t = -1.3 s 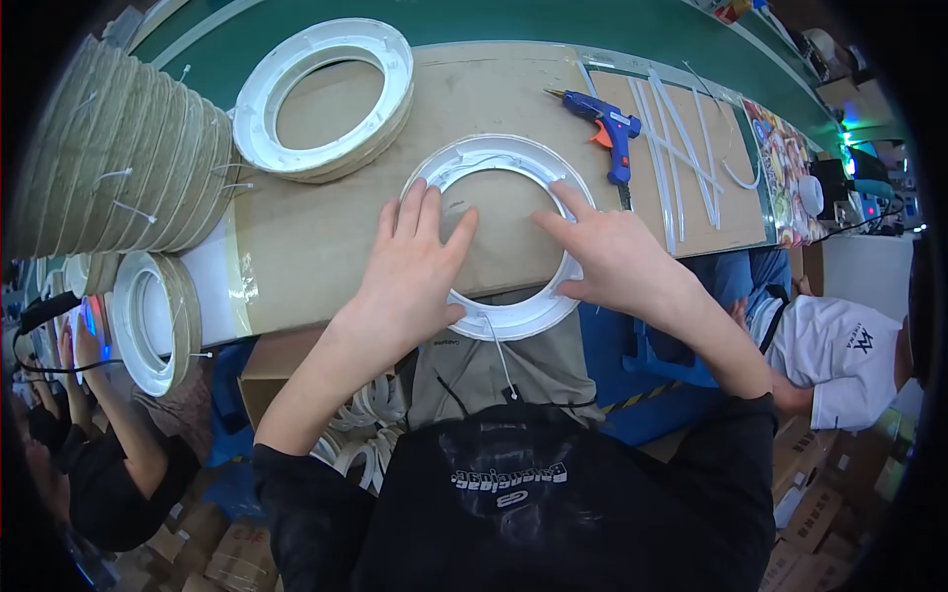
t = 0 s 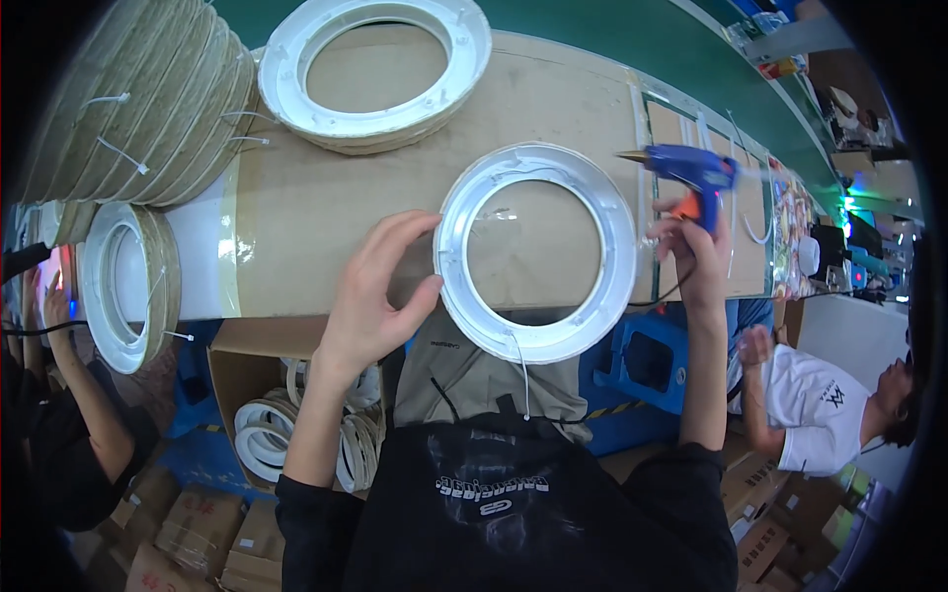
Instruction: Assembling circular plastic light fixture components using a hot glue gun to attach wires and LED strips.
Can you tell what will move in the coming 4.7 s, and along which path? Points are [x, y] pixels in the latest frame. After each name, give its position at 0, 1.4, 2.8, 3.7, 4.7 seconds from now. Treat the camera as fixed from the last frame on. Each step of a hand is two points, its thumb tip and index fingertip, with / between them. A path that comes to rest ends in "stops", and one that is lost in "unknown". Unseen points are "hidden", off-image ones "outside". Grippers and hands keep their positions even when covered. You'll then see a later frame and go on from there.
blue hot glue gun: [692, 172] [577, 214] hidden [556, 276] [554, 268]
right hand: [686, 217]/[678, 185] [571, 245]/[568, 232] unknown

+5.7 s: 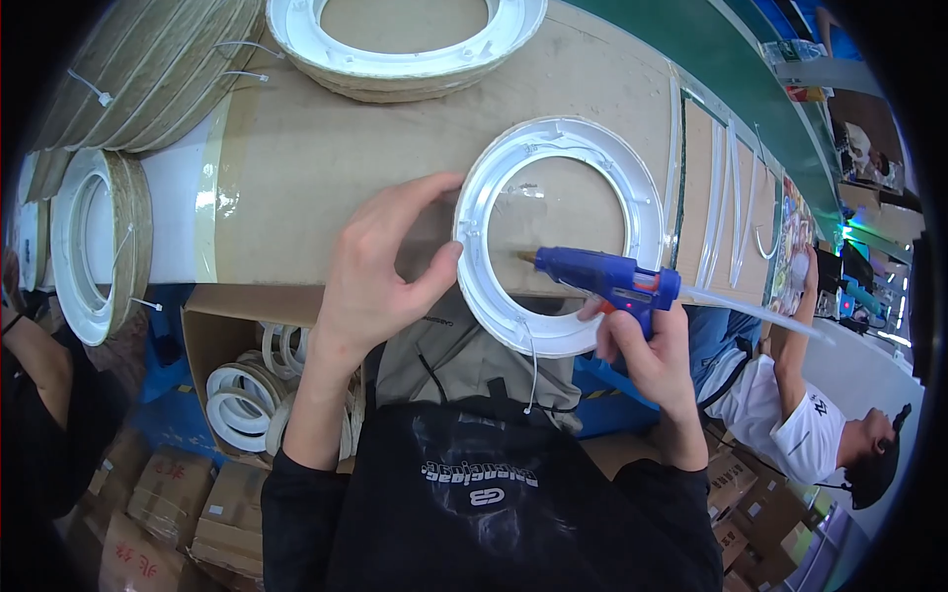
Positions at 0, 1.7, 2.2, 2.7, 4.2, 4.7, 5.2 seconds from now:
blue hot glue gun: [610, 280] [613, 308] [615, 307] [614, 306] [664, 349] stops
right hand: [610, 310]/[593, 294] [622, 337]/[610, 325] [622, 333]/[614, 329] [622, 335]/[614, 325] [660, 373]/[666, 336] [660, 379]/[668, 339] [663, 384]/[669, 335]

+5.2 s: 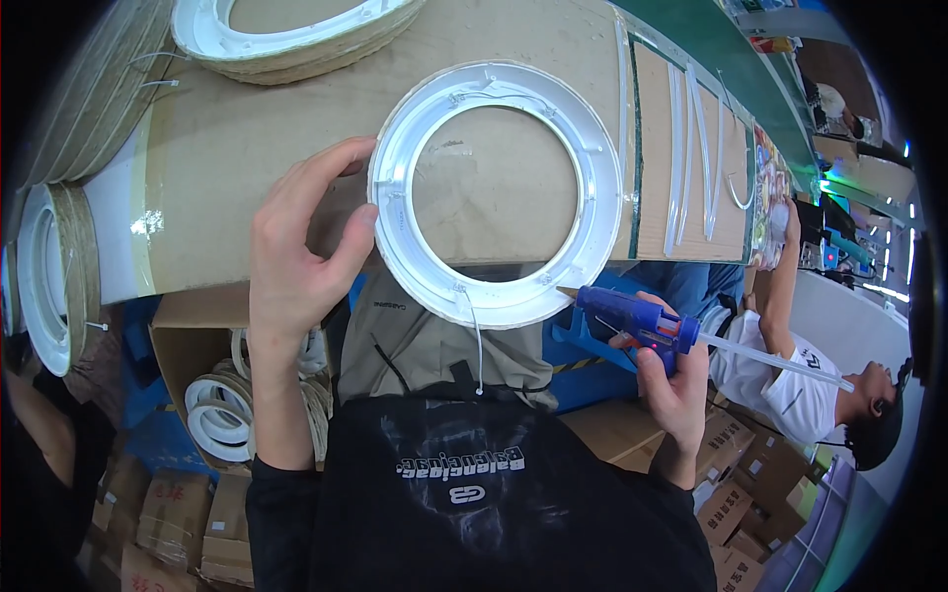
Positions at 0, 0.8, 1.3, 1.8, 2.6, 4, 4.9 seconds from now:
blue hot glue gun: [638, 318] [664, 244] [666, 245] [667, 247] [655, 159] [647, 146] [647, 145]
right hand: [638, 352]/[641, 297] [663, 272]/[649, 268] [664, 273]/[650, 266] [664, 275]/[652, 273] [654, 194]/[637, 201] [647, 172]/[633, 177] [648, 172]/[636, 177]

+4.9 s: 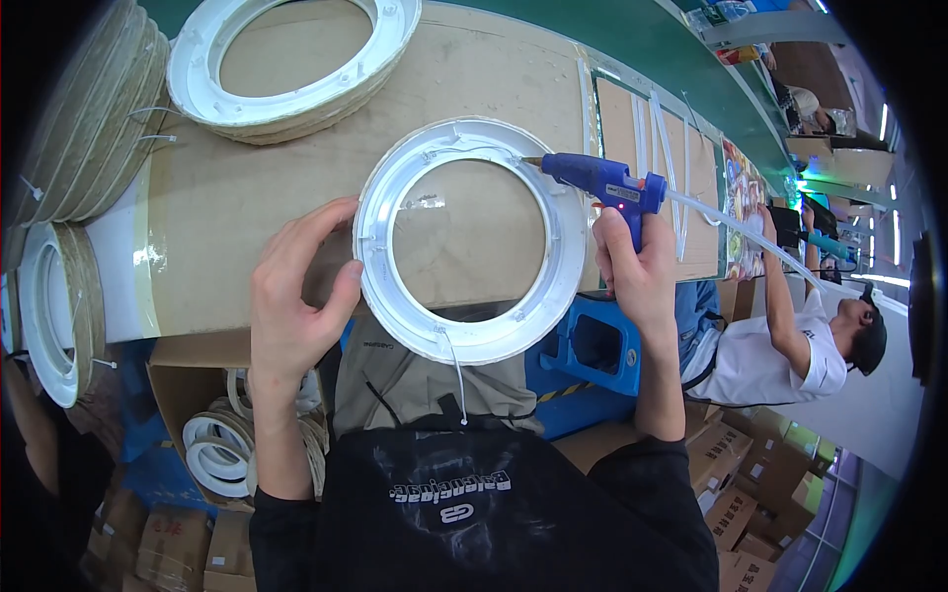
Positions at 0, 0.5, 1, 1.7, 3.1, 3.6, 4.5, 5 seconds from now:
white ring light housing: [470, 240] [472, 242] [462, 237] [479, 260] [42, 313] [39, 314] [27, 317] [27, 317]
blue hot glue gun: [607, 181] [608, 179] [606, 184] [618, 164] [599, 159] [599, 169] [590, 191] [609, 192]
white ring light housing: [295, 46] [295, 46] [295, 46] [295, 46] [295, 46] [295, 46] [280, 57] [419, 118]
left hand: [352, 266]/[350, 206] [353, 267]/[352, 208] [349, 266]/[345, 208] [367, 290]/[374, 236] [78, 391]/[55, 390] [88, 400]/[52, 396] [267, 166]/[271, 137] [342, 271]/[374, 254]
right hand: [609, 208]/[599, 212] [609, 205]/[599, 209] [615, 208]/[594, 217] [640, 192]/[619, 170] [621, 191]/[597, 183] [625, 198]/[601, 186] [619, 217]/[597, 208] [643, 216]/[618, 191]

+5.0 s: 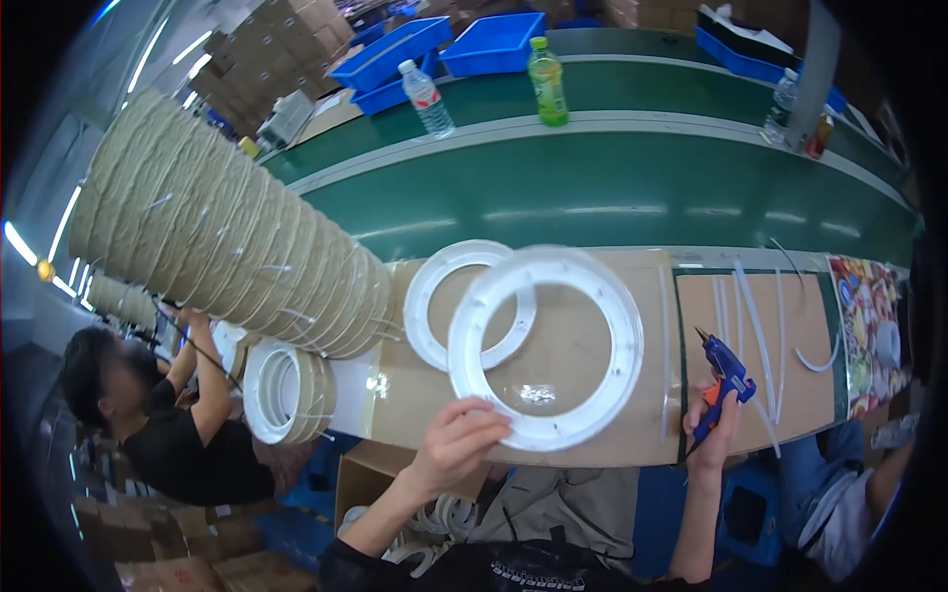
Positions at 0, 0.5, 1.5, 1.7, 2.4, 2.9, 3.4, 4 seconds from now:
white ring light housing: [545, 348] [584, 396] [592, 397] [594, 397] [581, 389] [578, 384] [587, 386] [588, 403]
curved LED strip with wire: [824, 348] [824, 348] [824, 348] [824, 348] [824, 348] [824, 348] [827, 338] [636, 389]
left hand: [488, 437]/[502, 431] [518, 420]/[514, 384] [522, 452]/[509, 397] [522, 450]/[517, 398] [520, 451]/[506, 415] [521, 444]/[507, 410] [519, 437]/[510, 405] [600, 398]/[612, 325]
right hand: [734, 392]/[717, 373] [737, 399]/[711, 388] [740, 391]/[713, 367] [740, 391]/[712, 367] [709, 378]/[692, 379] [760, 376]/[763, 374] [837, 305]/[837, 302] [736, 400]/[739, 432]

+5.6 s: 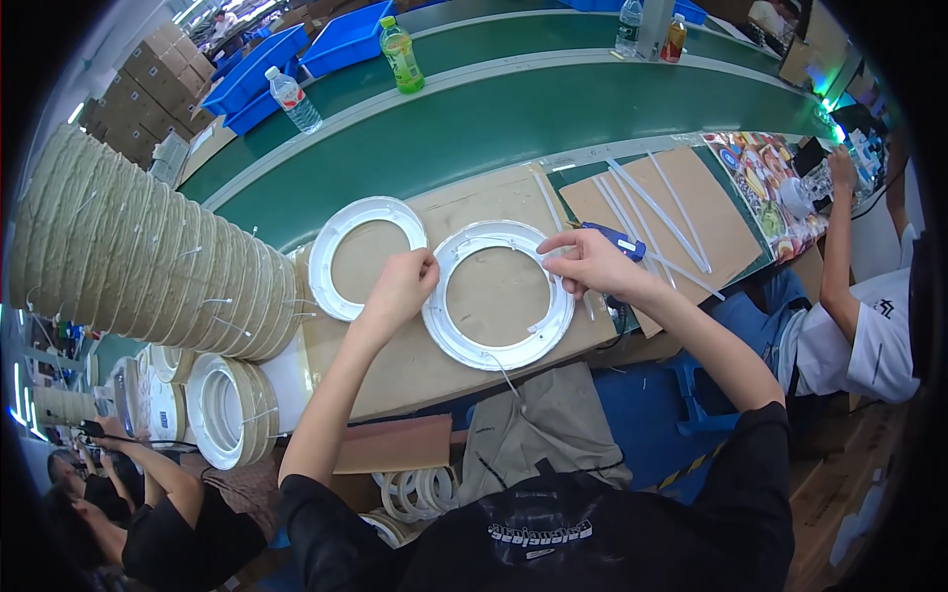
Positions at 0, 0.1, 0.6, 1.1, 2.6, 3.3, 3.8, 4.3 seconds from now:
left hand: [434, 267]/[432, 268] [436, 267]/[431, 269] [450, 290]/[447, 262] [457, 342]/[461, 306] [454, 344]/[460, 263] [460, 351]/[465, 269] [458, 350]/[471, 278] [454, 336]/[464, 279]
right hand: [546, 263]/[540, 259] [544, 261]/[537, 252] [544, 263]/[538, 253] [548, 257]/[545, 246] [552, 262]/[548, 251] [553, 307]/[523, 255] [557, 326]/[528, 275] [558, 318]/[539, 274]

